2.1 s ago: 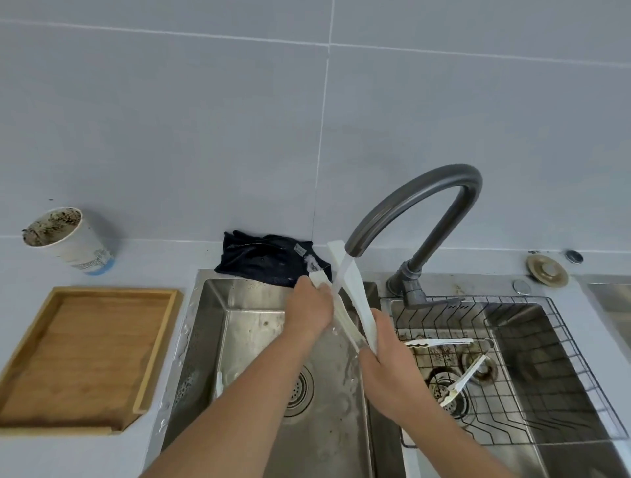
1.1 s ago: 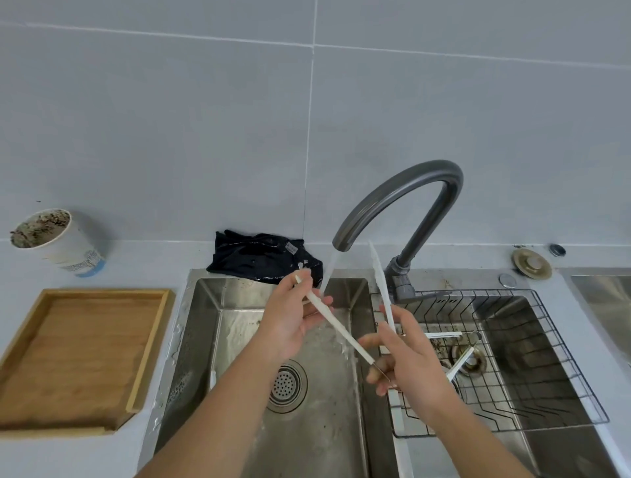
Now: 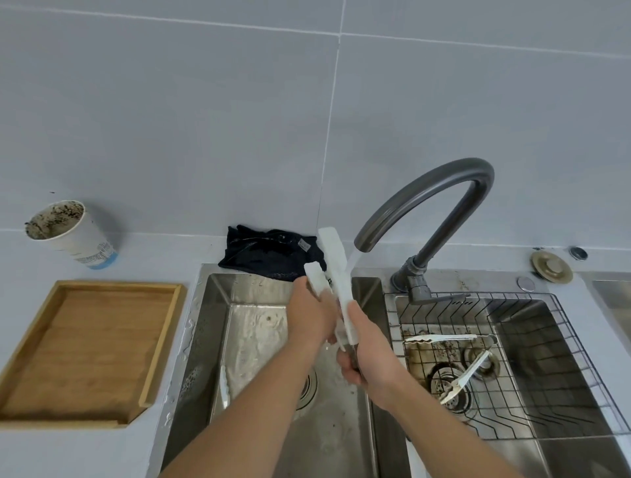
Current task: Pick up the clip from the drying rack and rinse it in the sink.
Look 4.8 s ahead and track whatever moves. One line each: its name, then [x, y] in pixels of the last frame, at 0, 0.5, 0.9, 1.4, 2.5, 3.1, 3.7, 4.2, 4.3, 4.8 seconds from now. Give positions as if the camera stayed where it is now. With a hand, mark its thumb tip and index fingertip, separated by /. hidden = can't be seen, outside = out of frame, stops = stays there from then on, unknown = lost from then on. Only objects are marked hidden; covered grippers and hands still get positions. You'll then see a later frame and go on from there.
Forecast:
white tongs: [337, 291] [351, 304] [358, 310] [361, 317] [270, 406] [259, 412] stops
left hand: [322, 288]/[323, 283] [320, 281]/[320, 284] [342, 298]/[337, 285] [331, 292]/[350, 286] [258, 398]/[244, 378] [245, 403]/[234, 383] [236, 411]/[234, 396] [237, 413]/[235, 398] [237, 414]/[234, 399] [223, 403]/[224, 395]
right hand: [347, 301]/[321, 327] [367, 317]/[343, 354] [378, 321]/[352, 361] [382, 326]/[352, 359] [270, 418]/[289, 389] [276, 411]/[262, 418] [272, 412]/[258, 429] [269, 414]/[258, 436] [269, 413]/[262, 435] [309, 392]/[294, 399]

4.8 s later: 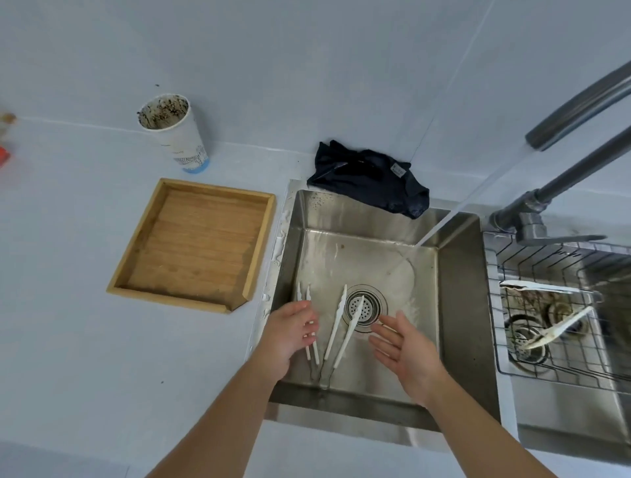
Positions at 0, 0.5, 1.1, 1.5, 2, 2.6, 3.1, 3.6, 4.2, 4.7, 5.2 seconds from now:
white tongs: [554, 306] [554, 306] [554, 306] [554, 306] [554, 306] [549, 308] [562, 308] [583, 291] [542, 278] [493, 268] [460, 241]
left hand: [313, 309]/[312, 303] [349, 291]/[351, 286] [467, 294]/[468, 291] [546, 301]/[542, 288] [559, 339]/[531, 273] [528, 345]/[515, 273] [522, 309]/[532, 281] [545, 280]/[561, 270] [490, 252]/[504, 237] [442, 225]/[444, 208] [417, 205]/[411, 191]
right hand: [396, 314]/[377, 318] [456, 307]/[425, 309] [598, 298]/[553, 299] outside/[603, 290] [602, 312]/[587, 284] [580, 315]/[564, 276] [597, 314]/[581, 293] [630, 308]/[611, 293] [596, 305]/[585, 305] [529, 290]/[527, 306] [491, 256]/[484, 272]

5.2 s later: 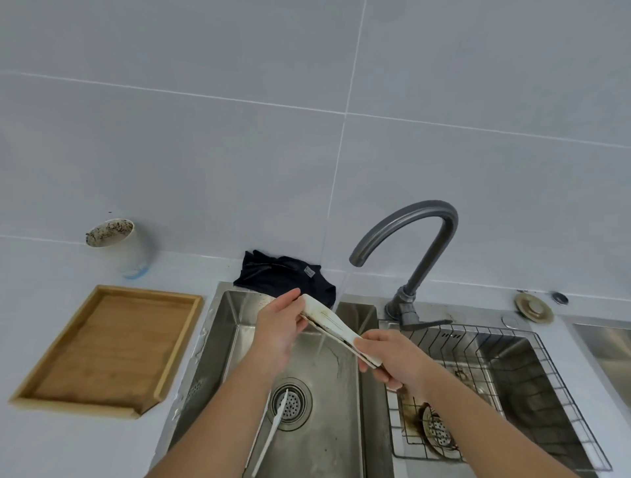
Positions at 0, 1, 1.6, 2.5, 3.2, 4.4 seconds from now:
white tongs: [337, 330] [336, 316] [358, 328] [357, 331] [359, 330] [348, 308]
left hand: [304, 302]/[302, 291] [298, 300]/[295, 289] [321, 289]/[329, 289] [323, 275]/[332, 289] [329, 274]/[334, 277] [365, 294]/[326, 264]
right hand: [355, 341]/[352, 355] [352, 314]/[353, 327] [371, 334]/[366, 348] [361, 342]/[371, 341] [366, 319]/[351, 335] [344, 324]/[353, 317]

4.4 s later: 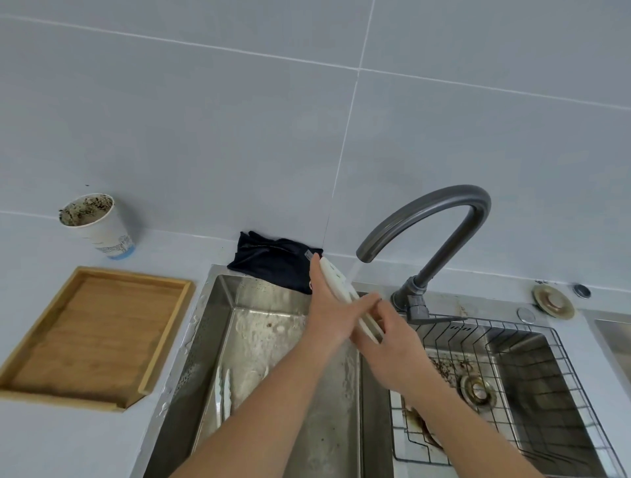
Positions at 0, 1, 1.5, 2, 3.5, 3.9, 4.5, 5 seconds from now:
white tongs: [351, 299] [352, 286] [354, 307] [361, 303] [337, 290] [352, 303] [356, 332] [338, 339]
left hand: [372, 290]/[328, 252] [350, 302]/[350, 279] [324, 293]/[326, 283] [337, 294]/[312, 263] [337, 300]/[334, 290] [336, 304]/[342, 285] [316, 288]/[323, 305] [319, 308]/[334, 316]
right hand: [347, 324]/[358, 315] [358, 319]/[351, 315] [361, 346]/[361, 337] [367, 340]/[366, 329] [356, 294]/[327, 312] [366, 312]/[340, 341] [377, 339]/[348, 368] [351, 350]/[342, 353]

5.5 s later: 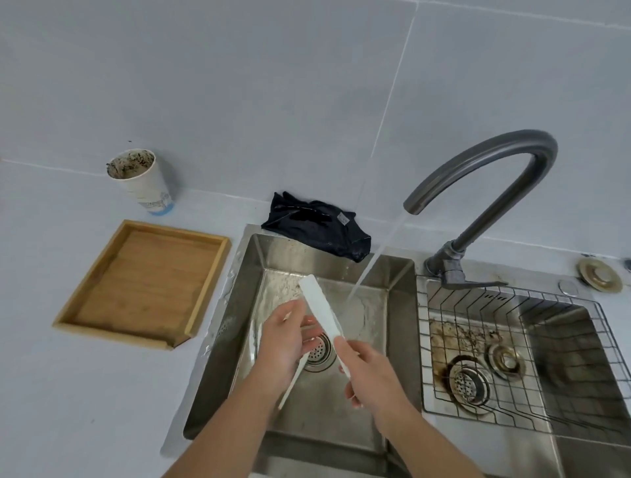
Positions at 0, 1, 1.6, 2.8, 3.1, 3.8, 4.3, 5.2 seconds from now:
white tongs: [293, 382] [293, 382] [293, 382] [301, 362] [320, 333] [336, 291] [340, 283] [336, 270]
white tongs: [325, 320] [297, 362] [288, 363] [294, 350] [315, 324] [325, 282] [329, 268] [326, 264]
white tongs: [253, 342] [253, 342] [253, 342] [270, 337] [292, 313] [332, 277] [327, 262] [335, 257]
left hand: [303, 301]/[308, 303] [265, 341]/[258, 327] [270, 363]/[255, 353] [279, 366]/[269, 344] [303, 343]/[297, 313] [323, 306]/[315, 278] [321, 294]/[316, 260] [316, 287]/[316, 256]
right hand: [337, 334]/[336, 339] [304, 379]/[305, 367] [289, 381]/[297, 365] [285, 366]/[286, 359] [308, 341]/[308, 336] [339, 277]/[341, 265] [346, 277]/[345, 259] [352, 248]/[350, 246]

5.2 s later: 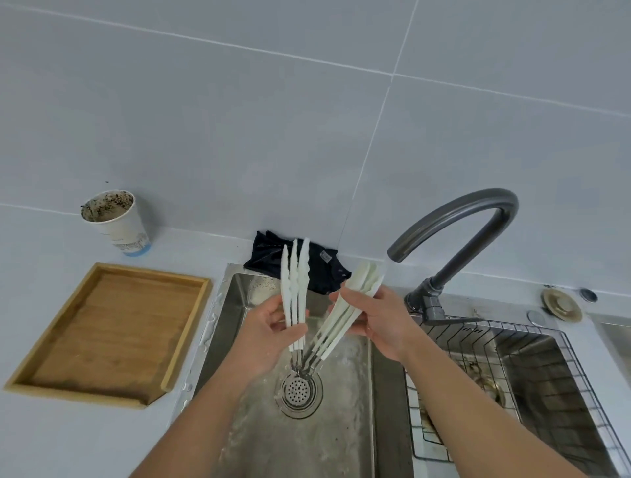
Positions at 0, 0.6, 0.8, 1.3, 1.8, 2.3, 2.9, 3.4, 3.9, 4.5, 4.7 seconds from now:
white tongs: [320, 307] [352, 306] [372, 311] [401, 331] [414, 343] [392, 337] [360, 350] [336, 349] [310, 361] [310, 384] [302, 386]
white tongs: [314, 307] [346, 305] [366, 309] [393, 326] [406, 337] [385, 332] [353, 345] [329, 345] [303, 358] [301, 391] [294, 394]
white tongs: [327, 309] [359, 308] [380, 313] [409, 334] [422, 347] [401, 340] [367, 352] [342, 350] [318, 361] [318, 377] [310, 378]
left hand: [303, 331]/[303, 299] [337, 316]/[338, 294] [352, 305]/[355, 289] [388, 294]/[388, 280] [404, 287]/[408, 285] [380, 279]/[390, 284] [354, 298]/[360, 292] [329, 301]/[331, 295] [286, 317]/[289, 314] [269, 346]/[272, 358] [265, 353]/[268, 364]
right hand: [339, 291]/[337, 289] [373, 284]/[371, 289] [389, 286]/[392, 286] [419, 308]/[420, 310] [432, 332]/[432, 336] [411, 323]/[411, 320] [435, 342]/[430, 323] [481, 305]/[468, 316] [478, 303]/[471, 303] [346, 360]/[334, 371] [324, 375]/[317, 364]

